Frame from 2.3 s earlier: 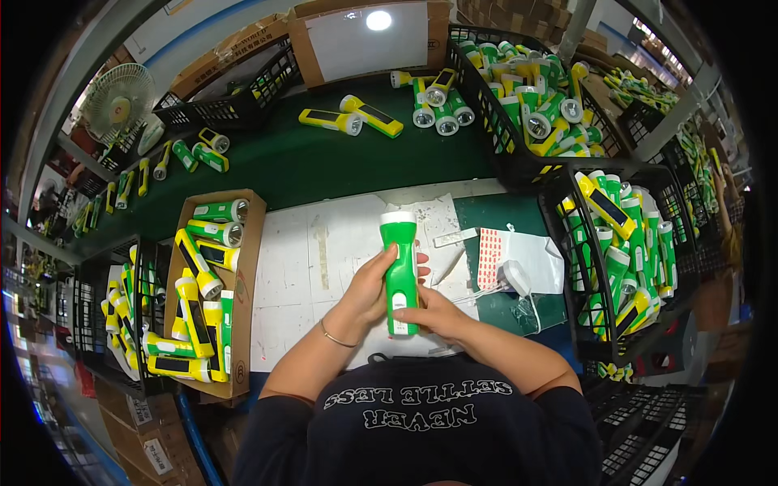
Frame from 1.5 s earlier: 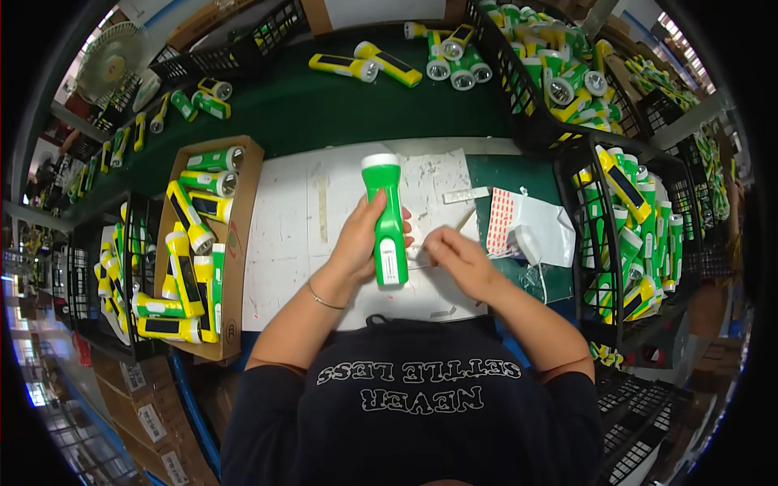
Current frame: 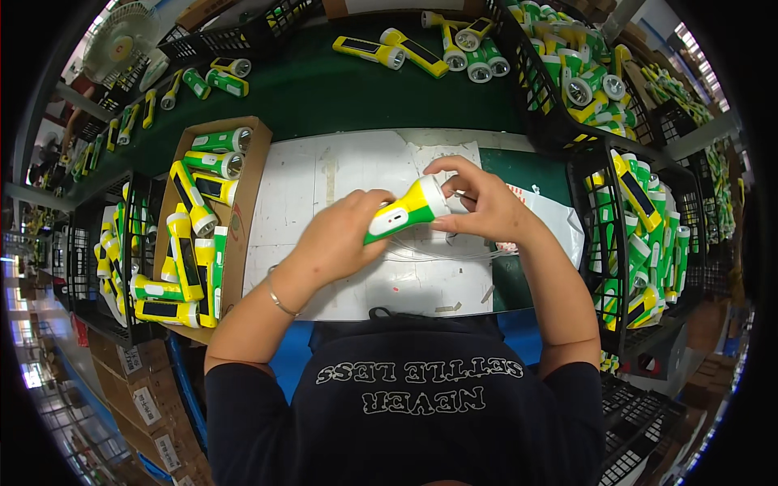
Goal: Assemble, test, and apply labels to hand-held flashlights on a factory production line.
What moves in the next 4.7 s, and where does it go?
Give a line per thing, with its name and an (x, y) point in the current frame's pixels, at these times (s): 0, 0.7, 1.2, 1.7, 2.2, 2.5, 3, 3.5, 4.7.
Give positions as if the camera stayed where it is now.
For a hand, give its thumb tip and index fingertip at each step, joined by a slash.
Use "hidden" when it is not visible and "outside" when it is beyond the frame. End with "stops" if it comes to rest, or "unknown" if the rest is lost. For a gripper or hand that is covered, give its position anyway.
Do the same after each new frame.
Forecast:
green and yellow flashlight: (399, 213) (373, 205) (365, 197) (380, 197) (396, 198) (356, 178) (644, 148) (656, 241) hidden
green and yellow flashlight: (368, 51) (368, 51) (368, 51) (368, 51) (368, 51) (368, 51) (368, 51) (388, 59) (398, 211)
white multi-head charging cable: (450, 253) (415, 249) (410, 248) (422, 243) (431, 242) (413, 252) (423, 252) hidden (441, 241)
left hand: (386, 239)/(387, 201) (379, 243)/(366, 203) (374, 231)/(352, 194) (385, 234)/(366, 195) (385, 232)/(373, 190) (372, 207)/(349, 176) (376, 158)/(367, 129) (370, 80)/(387, 60) (381, 168)/(401, 178)
right hand: (435, 230)/(429, 175) (391, 240)/(396, 230) (388, 238)/(392, 229) (405, 220)/(410, 221) (413, 209)/(418, 217) (407, 235)/(415, 235) (628, 185)/(639, 193) (649, 256)/(658, 271) (429, 241)/(438, 239)

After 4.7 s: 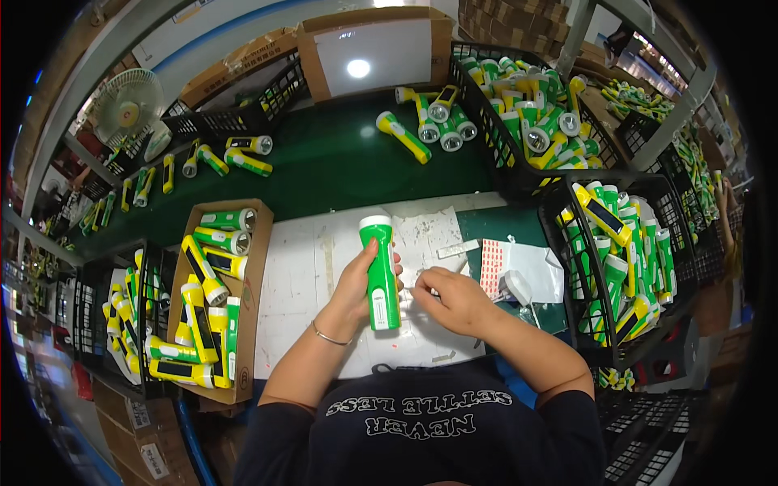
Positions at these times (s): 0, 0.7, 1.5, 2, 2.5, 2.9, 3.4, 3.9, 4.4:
green and yellow flashlight: (381, 272) (368, 270) (389, 285) (366, 293) (363, 283) (376, 270) (380, 269) (341, 261) (604, 187)
white multi-head charging cable: (425, 295) (418, 307) (418, 307) (418, 307) (406, 299) (411, 302) (412, 301) (406, 309) (416, 309)
left hand: (370, 239)/(388, 246) (351, 235)/(371, 238) (392, 305)/(388, 273) (377, 323)/(371, 295) (379, 298)/(360, 262) (381, 290)/(363, 250) (387, 287)/(368, 250) (364, 256)/(344, 242) (331, 249)/(353, 227)
right hand: (416, 297)/(425, 295) (407, 372)/(417, 366) (418, 294)/(406, 252) (398, 294)/(392, 260) (392, 287)/(397, 286) (396, 282)/(401, 287) (398, 278)/(403, 284) (403, 298)/(414, 285) (587, 227)/(594, 224)

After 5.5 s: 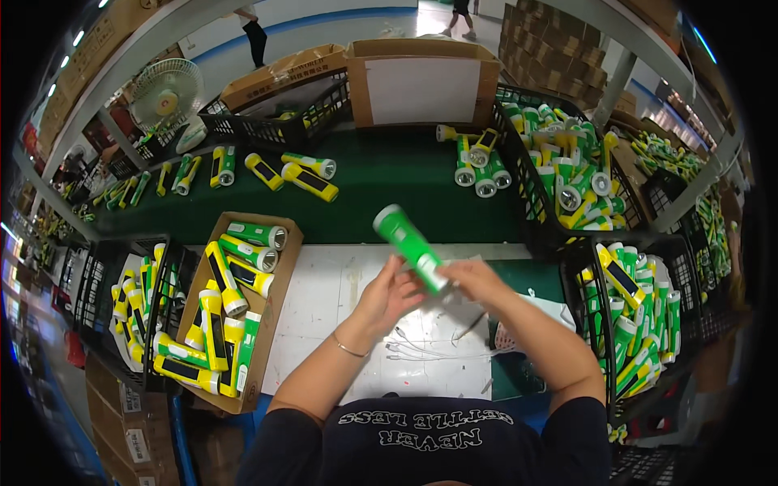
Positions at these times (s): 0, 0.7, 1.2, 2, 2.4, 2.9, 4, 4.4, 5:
green and yellow flashlight: (411, 249) (409, 310) (409, 315) (394, 311) (418, 324) (399, 331) (401, 304) (397, 297) (424, 301)
left hand: (393, 258)/(414, 258) (401, 287)/(423, 305) (402, 293)/(416, 296) (392, 289)/(410, 305) (413, 344)/(411, 317) (387, 357)/(384, 330) (403, 328)/(389, 291) (402, 318)/(385, 290) (414, 315)/(420, 287)
right hand: (437, 270)/(440, 284) (437, 347)/(438, 346) (420, 355)/(429, 351) (417, 316)/(441, 324) (438, 342)/(433, 294) (421, 348)/(412, 303) (423, 313)/(421, 317) (423, 323)/(424, 323) (432, 346)/(439, 338)

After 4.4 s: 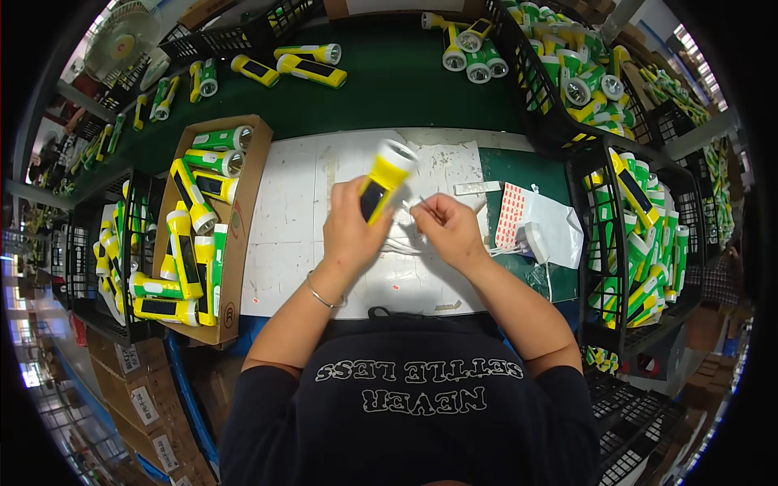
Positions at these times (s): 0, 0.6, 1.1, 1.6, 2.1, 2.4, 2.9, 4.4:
green and yellow flashlight: (381, 188) (411, 190) (667, 240) (659, 252) hidden hidden hidden hidden
green and yellow flashlight: (311, 70) (311, 70) (319, 70) (294, 89) (352, 161) (367, 187) (378, 197) (387, 225)
left hand: (387, 212)/(365, 179) (399, 202)/(405, 173) (339, 92)/(326, 74) (307, 98)/(285, 78) (342, 136)/(367, 143) (367, 152)/(388, 160) (381, 163)/(395, 171) (342, 253)/(342, 227)
right hand: (412, 216)/(414, 218) (423, 243)/(431, 234) (654, 263)/(664, 275) (669, 259)/(678, 255) outside/(627, 474) outside (505, 226)/(506, 212) (447, 244)/(438, 189)

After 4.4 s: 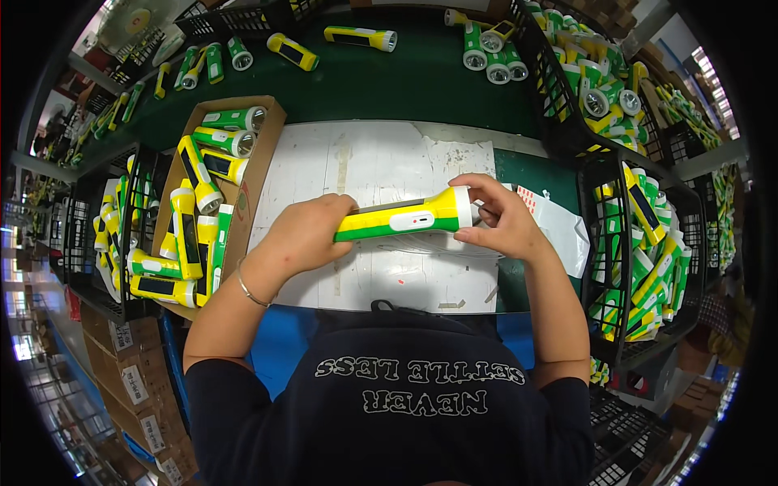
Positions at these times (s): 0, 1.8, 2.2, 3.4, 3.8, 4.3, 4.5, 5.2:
green and yellow flashlight: (401, 217) (451, 171) (679, 233) (658, 269) stops
green and yellow flashlight: (496, 64) (496, 64) (496, 64) (504, 68) (503, 66) (446, 105) (439, 186) (398, 210)
left hand: (350, 242)/(353, 216) (446, 194)/(437, 155) outside (532, 272)/(566, 326) (420, 176)/(465, 207) (397, 141)/(391, 116) (413, 167)/(446, 178) (393, 175)/(409, 185)
right hand: (458, 242)/(453, 185) (433, 238)/(441, 215) (665, 258)/(668, 269) (495, 90)/(497, 66) (494, 82)/(510, 61) (500, 105)/(481, 68) (484, 146)/(447, 108) (442, 220)/(442, 217)

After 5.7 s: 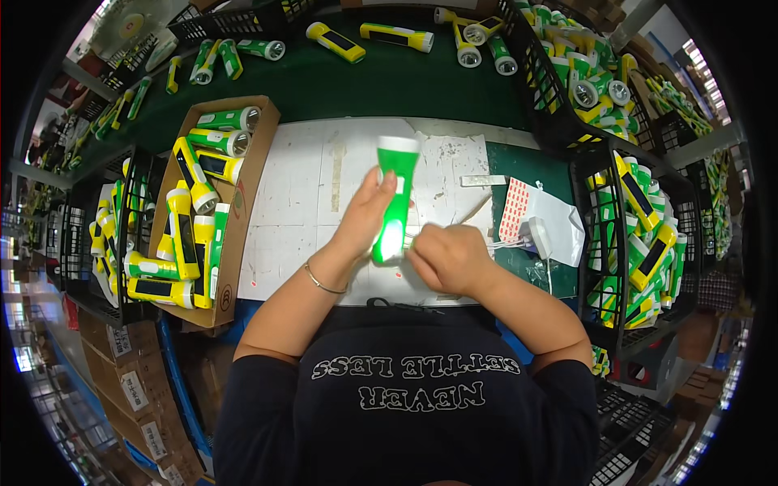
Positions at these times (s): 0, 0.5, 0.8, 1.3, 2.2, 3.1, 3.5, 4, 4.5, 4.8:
green and yellow flashlight: (394, 200) (389, 204) (410, 203) (400, 218) (368, 206) (389, 193) (382, 178) (649, 166) (639, 211) (644, 210)
white multi-head charging cable: (416, 245) (424, 238) (441, 243) (441, 243) (403, 239) (422, 234) (422, 236) (435, 245) stops
left hand: (385, 172)/(401, 175) (398, 181)/(401, 179) (412, 227)/(407, 195) (358, 253)/(359, 220) (372, 245)/(368, 212) (385, 224)/(371, 185) (379, 206)/(359, 174) (380, 186)/(394, 143) (382, 174)/(392, 151) (381, 171)/(393, 149)
right hand: (406, 262)/(419, 258) (409, 220)/(440, 229) (427, 212)/(430, 168) (447, 239)/(439, 177) (403, 223)/(407, 192) (410, 207)/(417, 216) (410, 220)/(416, 227) (613, 205)/(624, 204) (625, 259)/(657, 237) (631, 254)/(658, 235)

